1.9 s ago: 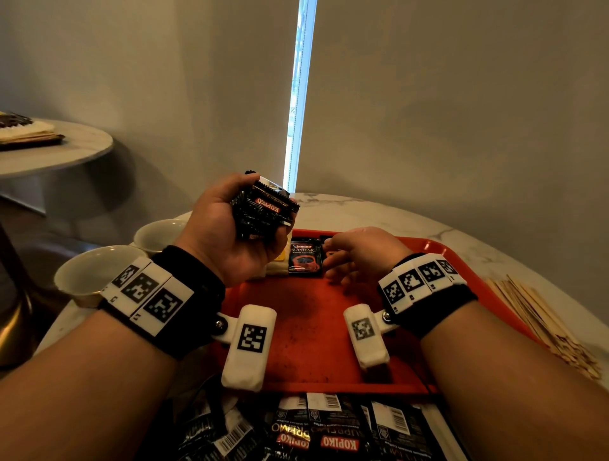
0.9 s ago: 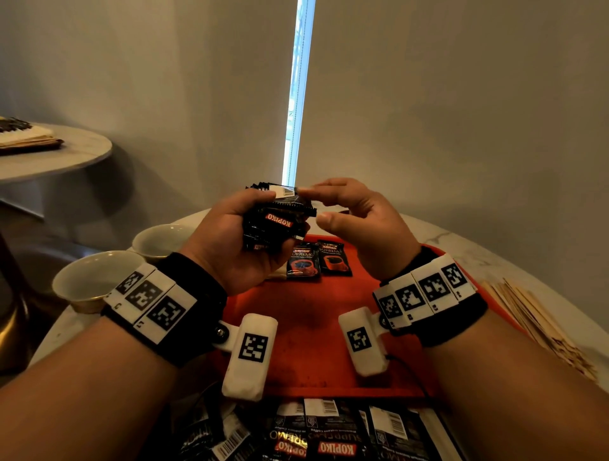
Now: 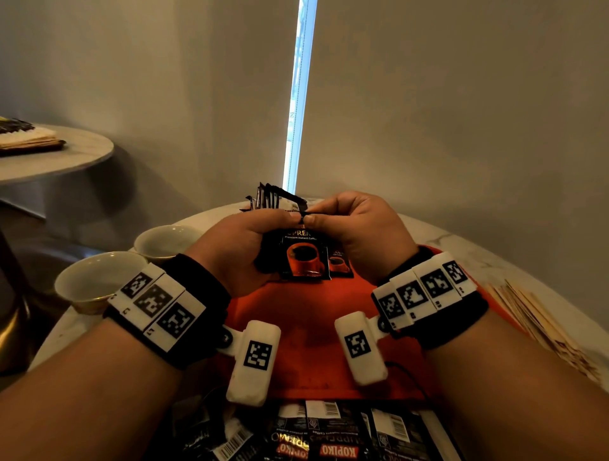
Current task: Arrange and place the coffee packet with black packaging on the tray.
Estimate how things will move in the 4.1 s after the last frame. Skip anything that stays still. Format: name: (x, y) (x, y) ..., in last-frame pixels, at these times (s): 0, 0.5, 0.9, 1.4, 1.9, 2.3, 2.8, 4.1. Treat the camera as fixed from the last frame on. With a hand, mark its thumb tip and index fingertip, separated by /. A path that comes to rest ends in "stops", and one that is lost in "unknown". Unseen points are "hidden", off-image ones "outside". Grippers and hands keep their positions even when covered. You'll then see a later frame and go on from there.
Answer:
stack of black coffee packets: (271, 221) (267, 214) (257, 205) (264, 214) (263, 215) (264, 215) (264, 216) (280, 229)
black Kopiko coffee packet: (304, 247) (301, 238) (293, 226) (346, 233) (338, 259) (335, 260) stops
left hand: (295, 219)/(311, 226) (290, 215)/(302, 222) (282, 200)/(295, 207) (275, 190)/(287, 204) (276, 190)/(289, 205) (274, 189)/(289, 204) (275, 190)/(289, 203) (287, 192)/(310, 211)
right hand: (306, 223)/(307, 218) (296, 218)/(305, 213) (308, 241)/(315, 235) (359, 245)/(344, 232) (355, 263)/(347, 253) (352, 253)/(347, 256) (348, 250)/(348, 257) (321, 229)/(304, 189)

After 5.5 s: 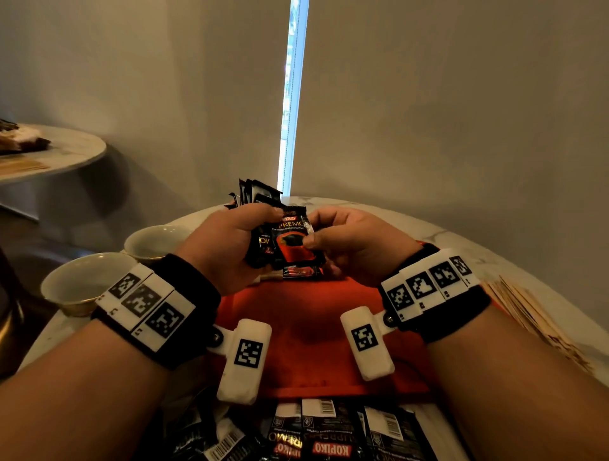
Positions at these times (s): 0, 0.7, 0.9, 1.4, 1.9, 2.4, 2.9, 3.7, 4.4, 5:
stack of black coffee packets: (260, 218) (263, 217) (251, 213) (246, 212) (247, 215) (248, 216) (251, 218) (274, 234) (276, 229) (257, 225)
black Kopiko coffee packet: (293, 237) (301, 242) (291, 229) (309, 242) (301, 257) (299, 259) (298, 260) stops
black Kopiko coffee packet: hidden hidden hidden hidden hidden hidden hidden (294, 226) (299, 227) (307, 223)
left hand: (286, 212)/(297, 221) (292, 212)/(300, 219) (278, 204)/(286, 214) (250, 163)/(244, 195) (257, 188)/(253, 201) (256, 190)/(264, 203) (259, 193)/(270, 205) (274, 187)/(310, 211) (284, 205)/(307, 209) (259, 219)/(279, 212)
right hand: (301, 240)/(296, 230) (303, 210)/(294, 222) (304, 243)/(299, 225) (331, 253)/(319, 246) (322, 265)/(312, 261) (316, 260)/(310, 256) (321, 252)/(316, 250) (291, 260)/(285, 210) (305, 233)/(284, 202) (319, 208)/(326, 203)

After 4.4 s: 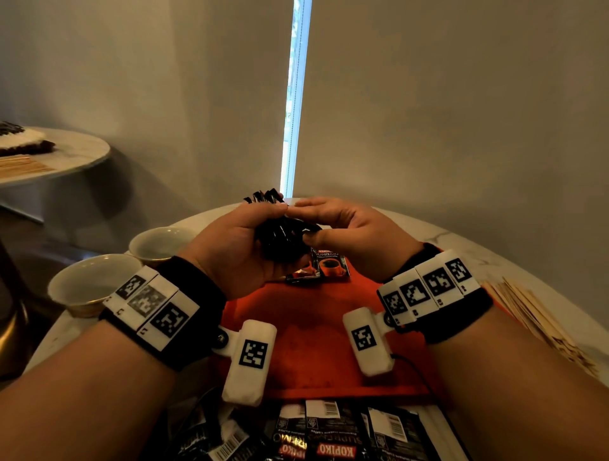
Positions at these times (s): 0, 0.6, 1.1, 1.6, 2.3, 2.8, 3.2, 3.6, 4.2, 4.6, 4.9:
stack of black coffee packets: (280, 231) (261, 227) (269, 232) (266, 230) (265, 228) (256, 225) (257, 227) stops
black Kopiko coffee packet: (303, 229) (310, 225) (305, 251) (306, 248) (310, 228) (342, 248) (335, 260) (333, 263) (334, 268) (331, 266) (329, 266)
left hand: (287, 207)/(310, 211) (262, 221)/(282, 214) (293, 223)/(305, 223) (289, 219)/(298, 220) (291, 208)/(296, 212) (274, 196)/(274, 208) (280, 197)/(278, 214) (277, 198)/(278, 214) (273, 203)/(278, 211) (270, 203)/(277, 213) (268, 205)/(281, 217)
right hand: (309, 235)/(287, 204) (323, 210)/(329, 204) (315, 228)/(313, 219) (308, 218)/(310, 222) (322, 228)/(327, 221) (353, 249)/(344, 246) (349, 258)/(344, 253) (350, 261)/(344, 256) (348, 248)/(348, 253) (328, 246)/(332, 269) (330, 243)/(331, 266)

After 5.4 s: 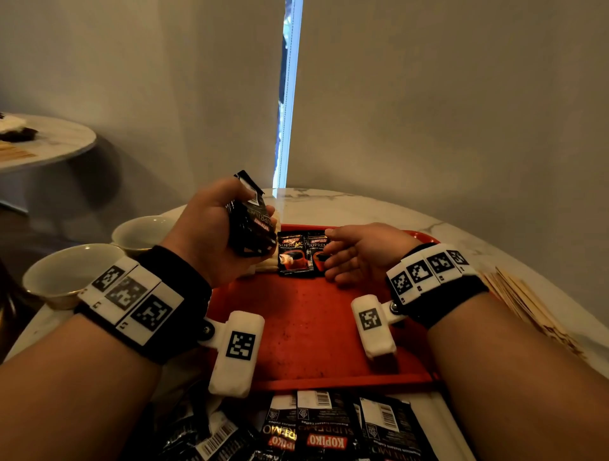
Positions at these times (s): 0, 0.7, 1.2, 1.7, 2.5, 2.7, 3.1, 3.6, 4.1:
stack of black coffee packets: (251, 219) (258, 228) (263, 236) (265, 226) (258, 223) (244, 214) (238, 215) (242, 218) (242, 220)
black Kopiko coffee packet: hidden (279, 198) (283, 202) (317, 231) (298, 225) (283, 213) (310, 214) (296, 253) (296, 254)
left hand: (255, 196)/(273, 200) (271, 198)/(287, 201) (277, 198)/(293, 209) (293, 203)/(287, 197) (278, 206)/(283, 204) (265, 197)/(266, 199) (252, 179)/(243, 190) (259, 183)/(255, 197) (259, 176)/(253, 196)
right hand: (324, 234)/(326, 253) (309, 233)/(295, 196) (312, 220)/(307, 206) (318, 205)/(319, 190) (298, 208)/(308, 193) (307, 231)/(301, 220) (326, 229)/(316, 220) (313, 258)/(306, 257) (308, 261)/(306, 260)

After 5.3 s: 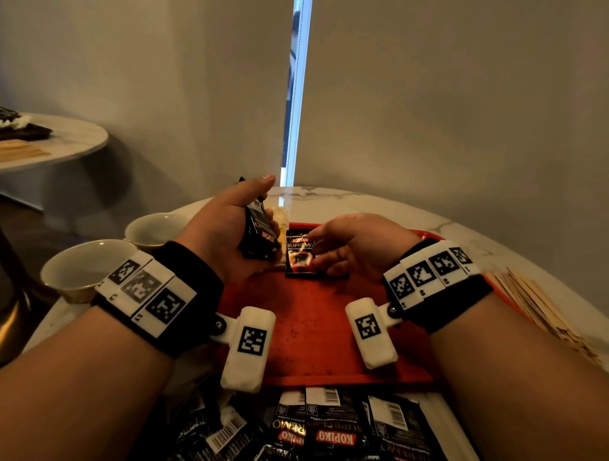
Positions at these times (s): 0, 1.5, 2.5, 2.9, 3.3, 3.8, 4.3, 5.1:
stack of black coffee packets: (259, 225) (272, 232) (268, 226) (250, 215) (258, 221) (267, 240) (273, 252) (271, 253)
black Kopiko coffee packet: hidden (321, 195) (319, 229) (343, 251) (339, 260) (340, 264) stops
left hand: (279, 180)/(274, 199) (287, 199)/(303, 218) (292, 195)/(300, 206) (253, 186)/(270, 187) (259, 194)/(272, 191) (274, 216)/(291, 219) (281, 230)/(292, 238) (281, 230)/(290, 238)
right hand: (315, 234)/(310, 239) (348, 166)/(344, 177) (325, 200)/(327, 202) (356, 236)/(356, 236) (351, 242)/(348, 243) (355, 226)/(360, 230) (327, 215)/(333, 239) (328, 203)/(328, 229)

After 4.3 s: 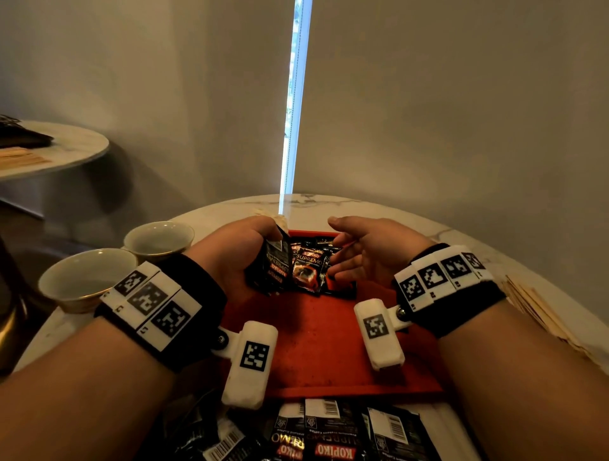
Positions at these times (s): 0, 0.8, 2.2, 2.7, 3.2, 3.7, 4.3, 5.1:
stack of black coffee packets: (272, 260) (270, 261) (273, 268) (274, 270) stops
left hand: (280, 239)/(291, 247) (280, 239)/(289, 247) (283, 244)/(291, 254) (283, 245)/(296, 255) (284, 244)/(294, 254) (285, 246)/(295, 255) (285, 250)/(299, 255) (286, 251)/(297, 259)
right hand: (326, 223)/(332, 248) (327, 212)/(327, 238) (314, 217)/(321, 255) (305, 215)/(307, 253) (302, 207)/(298, 253) (309, 204)/(299, 257) (344, 216)/(345, 255) (317, 210)/(320, 258)

